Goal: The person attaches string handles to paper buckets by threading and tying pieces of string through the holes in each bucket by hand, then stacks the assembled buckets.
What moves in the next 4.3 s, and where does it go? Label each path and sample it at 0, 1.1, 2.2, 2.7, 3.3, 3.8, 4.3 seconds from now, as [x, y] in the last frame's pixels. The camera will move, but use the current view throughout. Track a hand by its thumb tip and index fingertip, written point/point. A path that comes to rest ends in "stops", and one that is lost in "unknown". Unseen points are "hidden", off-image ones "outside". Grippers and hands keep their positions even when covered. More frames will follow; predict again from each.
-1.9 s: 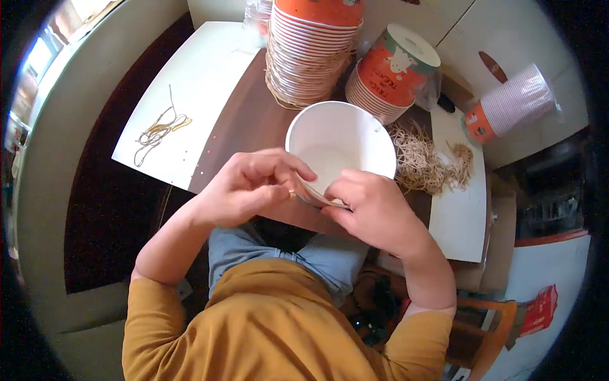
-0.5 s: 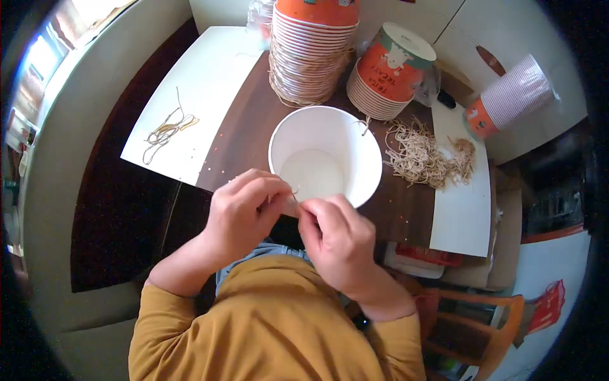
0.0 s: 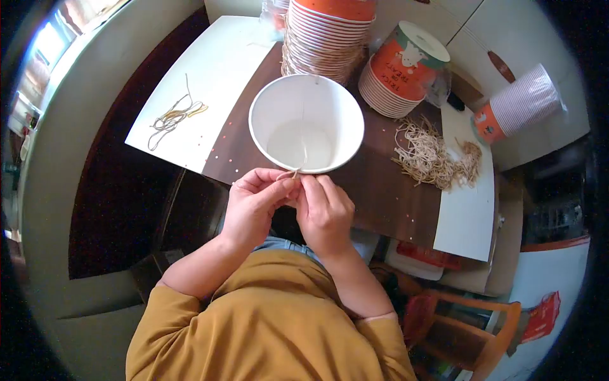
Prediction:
orange paper bucket: [306, 126] [304, 122] [293, 110] [298, 116] [298, 120] [282, 115] outside
piece of beige string: [297, 172] [286, 167] [276, 148] [287, 150] [265, 164] [282, 154] hidden
left hand: [285, 178]/[283, 177] [282, 183]/[282, 167] [278, 161]/[280, 161] [284, 166]/[277, 171] [231, 138]/[233, 158] [178, 163]/[182, 135] unknown
right hand: [302, 185]/[304, 177] [295, 171]/[287, 164] [318, 166]/[333, 147] [279, 168]/[286, 161] [274, 177]/[282, 160] [313, 68]/[312, 61] unknown

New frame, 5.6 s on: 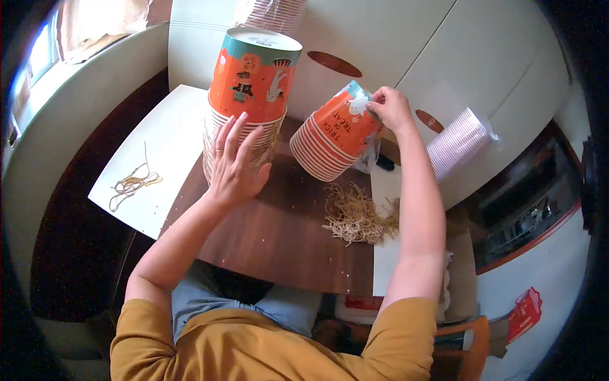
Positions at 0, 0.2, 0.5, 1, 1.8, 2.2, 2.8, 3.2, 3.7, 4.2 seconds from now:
orange paper bucket: [348, 120] [345, 119] [354, 110] [362, 122] [389, 78] [385, 100] [449, 60] [296, 205] [314, 225] [290, 225]
orange paper bucket: hidden hidden hidden hidden [366, 100] [359, 126] [346, 149] stops
short stack of orange paper buckets: [324, 150] [323, 164] [322, 164] [333, 174] [339, 165] [338, 178] stops
left hand: [264, 164]/[260, 128] [261, 172]/[260, 140] [302, 184]/[291, 143] [341, 143]/[315, 115] [328, 141]/[331, 141] [333, 119]/[344, 123] [300, 157]/[295, 162] [232, 150]/[219, 137] [273, 219]/[275, 185] [251, 205]/[266, 183]
right hand: [367, 105]/[373, 101] [363, 106]/[370, 103] [374, 95]/[381, 91] [376, 98]/[382, 97] [414, 63]/[418, 63] [405, 79]/[409, 78] [493, 66]/[490, 66] [335, 228]/[321, 221] [351, 219]/[349, 215] [381, 190]/[379, 193]

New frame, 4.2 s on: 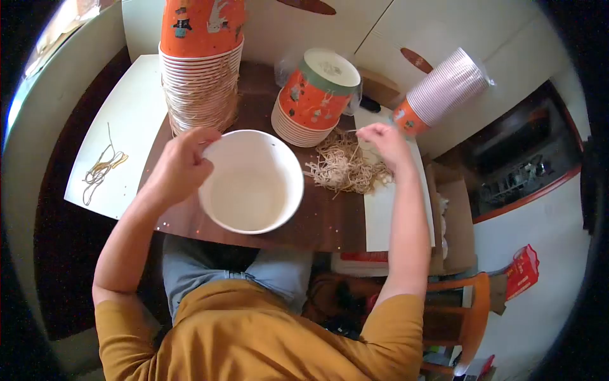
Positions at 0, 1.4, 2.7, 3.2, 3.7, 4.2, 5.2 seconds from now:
orange paper bucket: [251, 182] [236, 180] stops
orange paper bucket: [319, 90] [321, 94] [309, 87] [304, 84] stops
short stack of orange paper buckets: [304, 120] [309, 123] [295, 116] stops
tangled pile of beige strings: [347, 164] [361, 180] [362, 176] stops
piece of beige string: hidden hidden hidden [371, 165] [412, 135] [342, 89] [278, 182]
left hand: [204, 166]/[218, 138] [323, 103]/[333, 77] [310, 91]/[319, 61] [249, 152]/[254, 126] [255, 124]/[261, 100] [325, 129]/[334, 118] [237, 128]/[242, 118]
right hand: [362, 131]/[359, 136] [340, 145]/[346, 138] [356, 179]/[361, 171] [372, 166]/[377, 167] [442, 95]/[435, 93] [386, 85]/[360, 88] [265, 156]/[266, 159]

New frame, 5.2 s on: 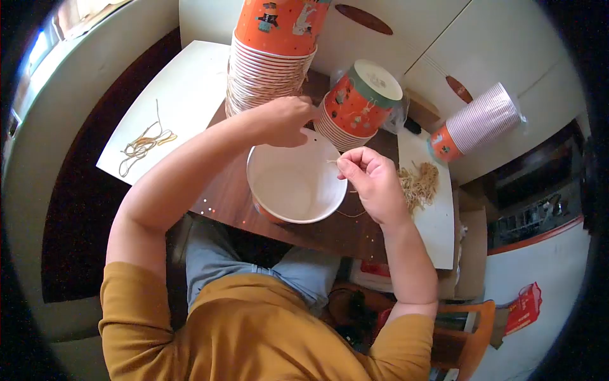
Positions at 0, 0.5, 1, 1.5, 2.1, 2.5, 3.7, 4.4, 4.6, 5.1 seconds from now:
orange paper bucket: [297, 176] [322, 190] [322, 190] [323, 190] [312, 156] [291, 138] [300, 153] [293, 152] [265, 140] [261, 140]
piece of beige string: [346, 186] [296, 173] [295, 164] [286, 160] [299, 184] [297, 189] [280, 221] [270, 194] [261, 192] [254, 192]
left hand: [308, 130]/[313, 121] [285, 168]/[285, 166] [276, 159]/[280, 159] [279, 164]/[282, 159] [274, 193]/[275, 189] [275, 185]/[283, 180] [267, 207]/[274, 197] [265, 196]/[261, 191] [260, 192]/[251, 183] [248, 190]/[241, 184]
right hand: [339, 160]/[338, 163] [300, 174]/[301, 180] [296, 161]/[296, 170] [288, 159]/[287, 170] [318, 198]/[328, 192] [300, 195]/[306, 196] [293, 199]/[292, 191] [271, 200]/[275, 191] [265, 192]/[261, 182] [265, 184]/[256, 180]

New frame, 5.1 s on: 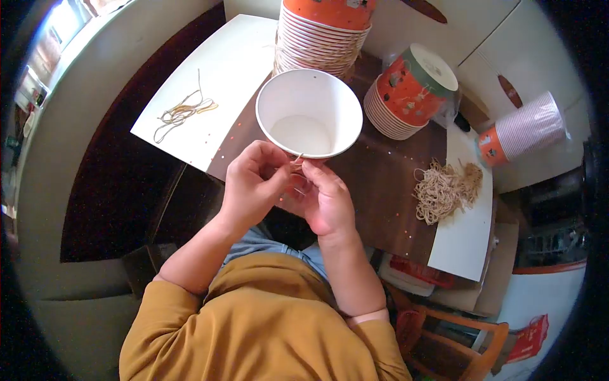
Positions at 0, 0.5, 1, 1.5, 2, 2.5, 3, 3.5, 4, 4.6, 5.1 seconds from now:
orange paper bucket: [309, 114] [308, 115] [303, 116] [271, 117] [281, 116] [299, 115] [304, 122] [343, 129] stops
piece of beige string: [297, 169] [300, 166] [299, 172] [302, 181] [306, 149] [306, 164] [308, 201] [327, 200] [361, 165] [332, 168] [303, 162]
left hand: [290, 166]/[284, 159] [292, 174]/[292, 165] [290, 172]/[286, 171] [294, 176]/[292, 177] [288, 149]/[282, 150] [296, 164]/[296, 157] [302, 237]/[296, 235] [271, 233]/[271, 247] [301, 156]/[287, 181] [323, 175]/[316, 194] [301, 168]/[296, 183]
right hand: [310, 161]/[300, 156] [309, 162]/[300, 159] [316, 166]/[305, 161] [322, 151]/[322, 153] [334, 158]/[324, 152] [310, 170]/[318, 157] [306, 171]/[308, 165] [385, 176]/[385, 159] [385, 157]/[379, 165] [294, 203]/[302, 137] [307, 171]/[307, 165]

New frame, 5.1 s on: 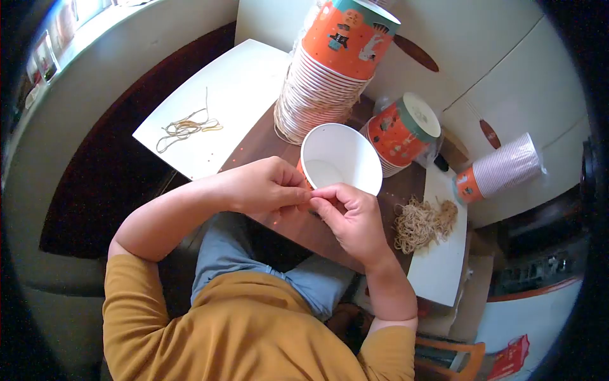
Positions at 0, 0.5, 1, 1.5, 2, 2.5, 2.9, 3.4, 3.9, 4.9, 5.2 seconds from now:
orange paper bucket: [340, 165] [347, 186] [354, 202] [356, 203] [354, 203] [349, 181] [340, 181] [342, 182] [343, 188] [317, 177] [296, 166]
piece of beige string: [312, 193] [344, 161] [324, 183] [319, 181] [312, 203] [327, 212] [322, 225] [324, 223] [326, 207] [294, 217] [281, 208]
left hand: [311, 198]/[303, 210] [325, 159]/[323, 140] [308, 180]/[310, 174] [313, 184]/[316, 177] [300, 208]/[297, 208] [315, 216]/[325, 205] [305, 223]/[313, 217] [306, 222]/[313, 217] [318, 206]/[316, 212] [286, 224]/[284, 219] [278, 214]/[275, 210]
right hand: [314, 201]/[314, 196] [345, 160]/[346, 166] [331, 185]/[333, 189] [325, 183]/[324, 186] [334, 248]/[352, 230] [329, 225]/[336, 222] [338, 232]/[339, 224] [329, 232]/[327, 208] [344, 221]/[348, 213] [300, 229]/[304, 220] [288, 219]/[281, 211]

